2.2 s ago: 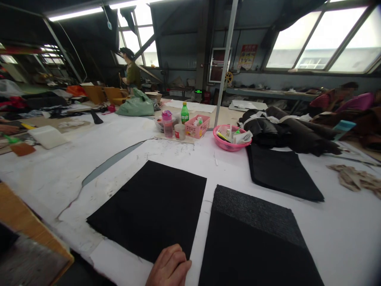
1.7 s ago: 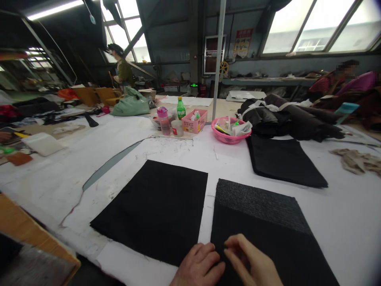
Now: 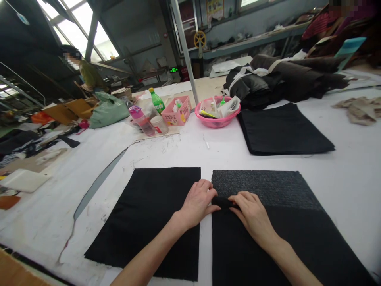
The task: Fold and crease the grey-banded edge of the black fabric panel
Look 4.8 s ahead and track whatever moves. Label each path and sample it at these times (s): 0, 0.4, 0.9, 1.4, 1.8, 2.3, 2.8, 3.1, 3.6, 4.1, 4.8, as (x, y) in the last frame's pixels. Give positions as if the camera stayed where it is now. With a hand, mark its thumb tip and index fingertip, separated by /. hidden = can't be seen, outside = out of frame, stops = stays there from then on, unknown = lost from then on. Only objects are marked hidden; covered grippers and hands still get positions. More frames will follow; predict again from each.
black fabric panel with grey band: (275, 237) (281, 241) (280, 242) (276, 233) (272, 223) (269, 218) (270, 219) (271, 219) (274, 222) (278, 226) (280, 233)
left hand: (220, 209)/(217, 198) (224, 206)/(221, 205) (225, 207)/(220, 204) (224, 206)/(221, 202) (220, 201)/(221, 202) (219, 202)/(222, 201) (218, 203)/(221, 201) (218, 204)/(221, 201) (214, 204)/(218, 199) (212, 205)/(216, 198) (220, 211)/(227, 202)
right hand: (234, 205)/(230, 201) (245, 207)/(253, 207) (331, 215)/(342, 218) (237, 203)/(234, 201) (240, 203)/(231, 202) (240, 202)/(229, 201) (239, 202)/(230, 201) (239, 202)/(229, 201) (239, 202)/(227, 200) (240, 203)/(228, 201) (243, 204)/(234, 202)

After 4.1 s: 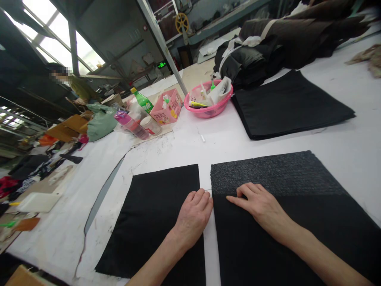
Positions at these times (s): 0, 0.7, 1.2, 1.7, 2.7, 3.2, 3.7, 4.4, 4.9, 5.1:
black fabric panel with grey band: (286, 229) (288, 234) (288, 234) (291, 234) (294, 236) (296, 236) (298, 236) (301, 238) stops
left hand: (211, 205)/(216, 196) (222, 210)/(228, 198) (226, 211)/(233, 199) (229, 211)/(238, 199) (242, 210)/(252, 199) (248, 209)/(260, 198) (255, 209)/(268, 198) (264, 209)/(279, 198) (270, 208)/(286, 198) (273, 208)/(291, 198)
right hand: (241, 199)/(228, 198) (246, 199)/(236, 198) (247, 201)/(237, 199) (260, 200)/(248, 198) (274, 200)/(261, 198) (285, 199)/(272, 198) (288, 201)/(274, 198) (302, 200)/(288, 198) (314, 200)/(297, 198) (316, 200)/(299, 198)

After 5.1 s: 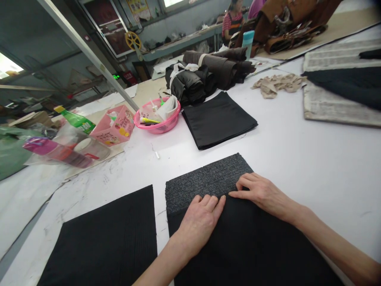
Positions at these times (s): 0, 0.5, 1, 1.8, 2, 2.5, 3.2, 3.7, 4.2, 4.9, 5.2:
black fabric panel with grey band: (235, 229) (233, 228) (233, 227) (230, 224) (227, 223) stops
left hand: (215, 211)/(226, 197) (220, 210)/(230, 195) (224, 209)/(235, 195) (233, 204)/(241, 192) (235, 204)/(242, 192) (240, 203)/(245, 190) (245, 201)/(249, 189) (249, 200)/(252, 191) (249, 199)/(256, 187) (252, 198)/(257, 187) (254, 197)/(260, 186)
right hand: (240, 194)/(230, 195) (245, 192)/(236, 192) (251, 190)/(240, 191) (258, 189)/(247, 189) (262, 187)/(249, 188) (263, 186)/(251, 187) (266, 186)/(255, 188) (268, 186)/(258, 185) (269, 184)/(261, 183) (271, 186)/(261, 185) (271, 186)/(261, 185)

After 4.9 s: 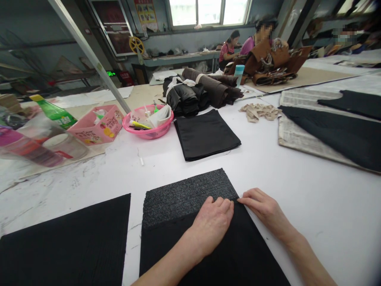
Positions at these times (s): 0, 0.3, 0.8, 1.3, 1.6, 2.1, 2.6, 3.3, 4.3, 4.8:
black fabric panel with grey band: (202, 237) (203, 236) (202, 234) (202, 236) (202, 237) (202, 239) (203, 243) (203, 252) (201, 258) (197, 276)
left hand: (229, 214)/(235, 203) (232, 213)/(238, 202) (232, 214)/(238, 202) (233, 213)/(239, 201) (233, 213)/(239, 202) (226, 218)/(233, 206) (220, 229)/(228, 218) (223, 225)/(225, 219) (217, 232)/(220, 235) (201, 242)/(205, 247)
right hand: (247, 202)/(239, 201) (247, 203)/(238, 201) (247, 201)/(240, 200) (252, 205)/(240, 200) (253, 204)/(241, 198) (252, 204)/(242, 198) (241, 204)/(242, 206) (240, 212)/(237, 207) (243, 226)/(243, 225) (226, 235)/(225, 232)

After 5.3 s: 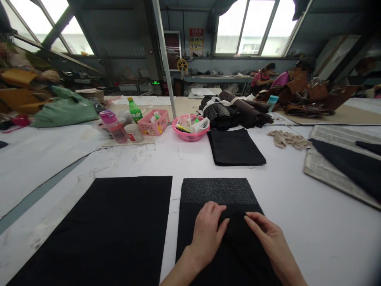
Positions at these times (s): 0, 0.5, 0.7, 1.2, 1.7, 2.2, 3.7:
left hand: (227, 219)/(229, 212) (230, 218)/(232, 217) (229, 218)/(230, 221) (227, 217)/(230, 214) (225, 217)/(230, 215) (232, 221)/(232, 221) (235, 226)/(235, 229)
right hand: (247, 219)/(244, 214) (237, 225)/(234, 219) (236, 226)/(233, 221) (237, 226)/(234, 221) (239, 225)/(237, 221) (238, 227)/(236, 224) (238, 229)/(237, 223)

